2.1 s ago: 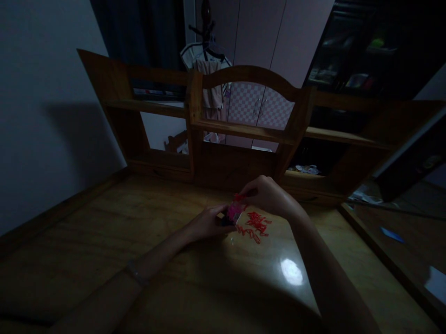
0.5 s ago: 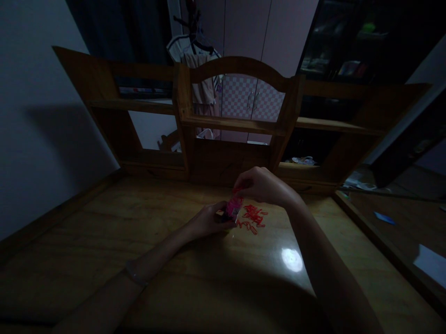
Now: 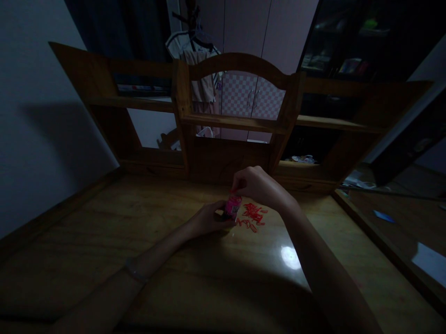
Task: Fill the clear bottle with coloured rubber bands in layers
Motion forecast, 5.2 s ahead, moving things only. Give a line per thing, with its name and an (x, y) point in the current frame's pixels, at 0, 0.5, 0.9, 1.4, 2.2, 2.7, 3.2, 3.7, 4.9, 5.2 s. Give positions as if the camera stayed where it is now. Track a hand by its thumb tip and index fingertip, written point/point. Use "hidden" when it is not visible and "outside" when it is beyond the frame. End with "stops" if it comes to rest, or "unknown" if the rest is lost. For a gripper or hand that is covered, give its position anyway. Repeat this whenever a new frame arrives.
right hand: (240, 192)/(235, 193) (246, 192)/(237, 198) (244, 193)/(235, 190) (242, 192)/(235, 196) (243, 194)/(236, 196) (247, 187)/(240, 190) (249, 192)/(238, 198) (250, 196)/(242, 201) (252, 195)/(241, 200) (249, 198)/(241, 202)

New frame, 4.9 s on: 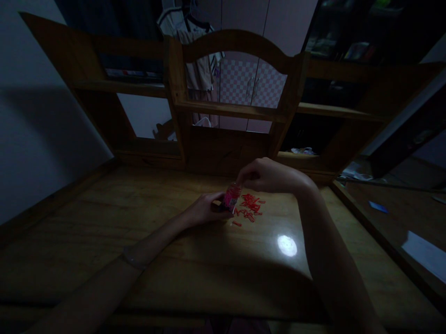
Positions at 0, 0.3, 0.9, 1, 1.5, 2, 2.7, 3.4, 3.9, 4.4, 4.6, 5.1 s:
small clear bottle: (229, 199) (229, 199) (229, 199) (229, 199) (229, 199) (229, 199) (230, 199) (229, 199) (229, 199) (205, 170) (195, 167) (198, 167)
bunch of red rubber bands: (233, 190) (233, 191) (232, 191) (233, 191) (234, 191) (233, 191) (234, 191) (233, 192) (233, 192) (202, 163) (193, 160) (196, 161)
left hand: (233, 216)/(233, 201) (233, 216)/(233, 201) (232, 216)/(233, 200) (232, 216)/(233, 200) (233, 216)/(233, 201) (233, 216)/(233, 201) (233, 216)/(234, 201) (233, 216)/(234, 201) (233, 216)/(233, 201) (215, 182)/(209, 174) (207, 176)/(200, 170) (208, 177)/(203, 170)
right hand: (249, 185)/(238, 189) (246, 187)/(239, 192) (248, 188)/(238, 193) (247, 190)/(235, 194) (247, 189)/(236, 193) (248, 187)/(235, 191) (250, 188)/(237, 193) (249, 190)/(238, 194) (249, 189)/(237, 193) (246, 177)/(241, 180) (231, 191)/(224, 192) (225, 203)/(219, 202)

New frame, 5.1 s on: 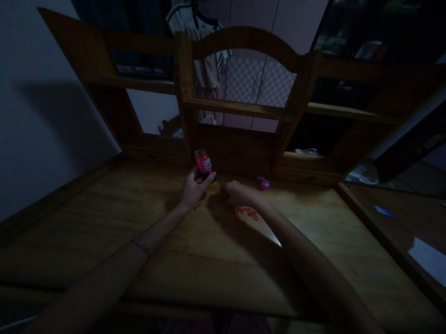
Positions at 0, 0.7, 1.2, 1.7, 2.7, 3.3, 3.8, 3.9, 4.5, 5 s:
small clear bottle: (204, 164) (200, 164) (201, 164) (200, 164) (198, 163) (192, 160) (192, 160) (192, 160) (193, 161) (211, 169)
bunch of red rubber bands: (202, 158) (198, 156) (198, 157) (199, 157) (195, 156) (190, 154) (189, 154) (189, 154) (191, 155) (211, 163)
red rubber band: (197, 206) (197, 206) (197, 206) (197, 206) hidden hidden hidden hidden (202, 209) (229, 165)
left hand: (214, 175)/(209, 168) (211, 172)/(205, 166) (211, 173)/(205, 166) (211, 173)/(205, 167) (209, 171)/(202, 166) (204, 168)/(198, 164) (204, 168)/(198, 164) (204, 168)/(198, 164) (206, 169)/(199, 164) (218, 180)/(213, 169)
right hand: (229, 201)/(223, 200) (219, 218)/(216, 214) (219, 221)/(217, 216) (218, 218)/(219, 214) (213, 214)/(212, 211) (201, 206)/(194, 206) (200, 205)/(200, 205) (200, 205)/(201, 205) (203, 211)/(203, 206) (231, 167)/(231, 165)

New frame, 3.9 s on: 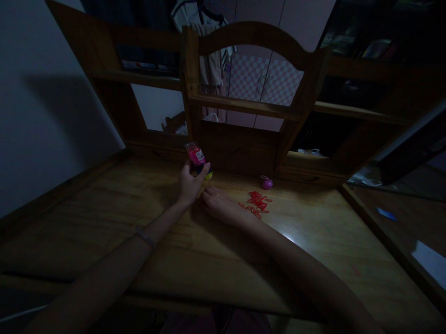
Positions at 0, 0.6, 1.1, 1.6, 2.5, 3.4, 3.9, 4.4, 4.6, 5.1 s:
small clear bottle: (196, 157) (197, 158) (215, 166) (228, 181) (227, 175) (227, 174) (228, 178) (235, 189) (237, 192) (236, 188)
bunch of red rubber bands: (194, 151) (195, 152) (215, 161) hidden hidden hidden hidden hidden hidden hidden
red rubber band: hidden (206, 206) (234, 163) (235, 170) hidden hidden hidden hidden hidden hidden
bunch of red rubber bands: (258, 199) (258, 199) (258, 199) (258, 199) (258, 199) (254, 200) (254, 200) (261, 173) (253, 165) (247, 166)
left hand: (209, 166)/(202, 161) (210, 166)/(203, 161) (222, 178)/(217, 167) (232, 193)/(231, 178) (230, 189)/(226, 176) (231, 189)/(227, 176) (232, 191)/(227, 177) (237, 204)/(236, 188) stops
right hand: (203, 203)/(204, 202) (206, 208)/(206, 204) (236, 165)/(236, 163) (241, 169)/(239, 170) (265, 182)/(261, 178) (254, 208)/(248, 199) (256, 204)/(251, 199) (262, 175)/(260, 171) (255, 168)/(253, 164) (252, 166)/(247, 164)

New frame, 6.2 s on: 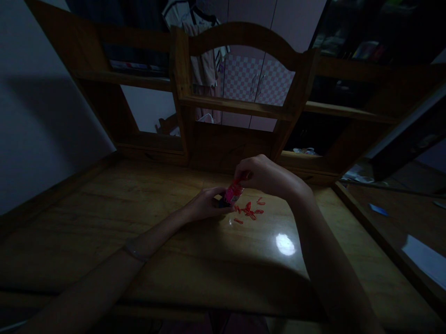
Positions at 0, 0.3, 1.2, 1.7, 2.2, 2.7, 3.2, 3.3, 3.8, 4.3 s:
right hand: (244, 182)/(238, 185) (244, 183)/(237, 185) (248, 179)/(237, 183) (245, 179)/(237, 183) (247, 181)/(241, 188) (246, 176)/(239, 175) (243, 181)/(240, 183) (246, 177)/(241, 179) (245, 182)/(241, 178) (240, 178)/(236, 180)

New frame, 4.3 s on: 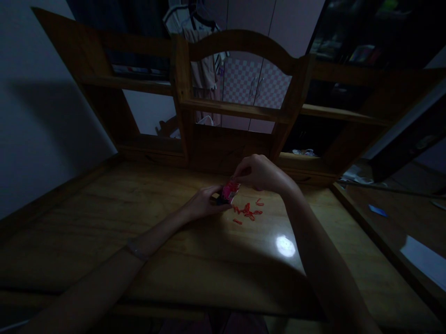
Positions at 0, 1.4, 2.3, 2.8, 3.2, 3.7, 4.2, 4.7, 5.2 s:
small clear bottle: (228, 192) (220, 184) (220, 186) (218, 183) (216, 177) (216, 178) (225, 188) stops
bunch of red rubber bands: (233, 185) (223, 180) (223, 183) (220, 181) (218, 176) (220, 176) (228, 182) (226, 187) (227, 187)
left hand: (230, 207)/(228, 193) (224, 194)/(224, 176) (223, 194)/(224, 176) (219, 191)/(221, 173) (216, 184)/(218, 169) (220, 188)/(219, 172) (228, 203)/(228, 186) (225, 197)/(227, 181) (223, 195)/(225, 180)
right hand: (239, 179)/(235, 181) (241, 189)/(228, 191) (240, 189)/(233, 194) (234, 198)/(223, 190) (235, 195)/(220, 186) (238, 188)/(223, 186) (241, 185)/(229, 181) (242, 191)/(235, 191) (240, 193)/(237, 194)

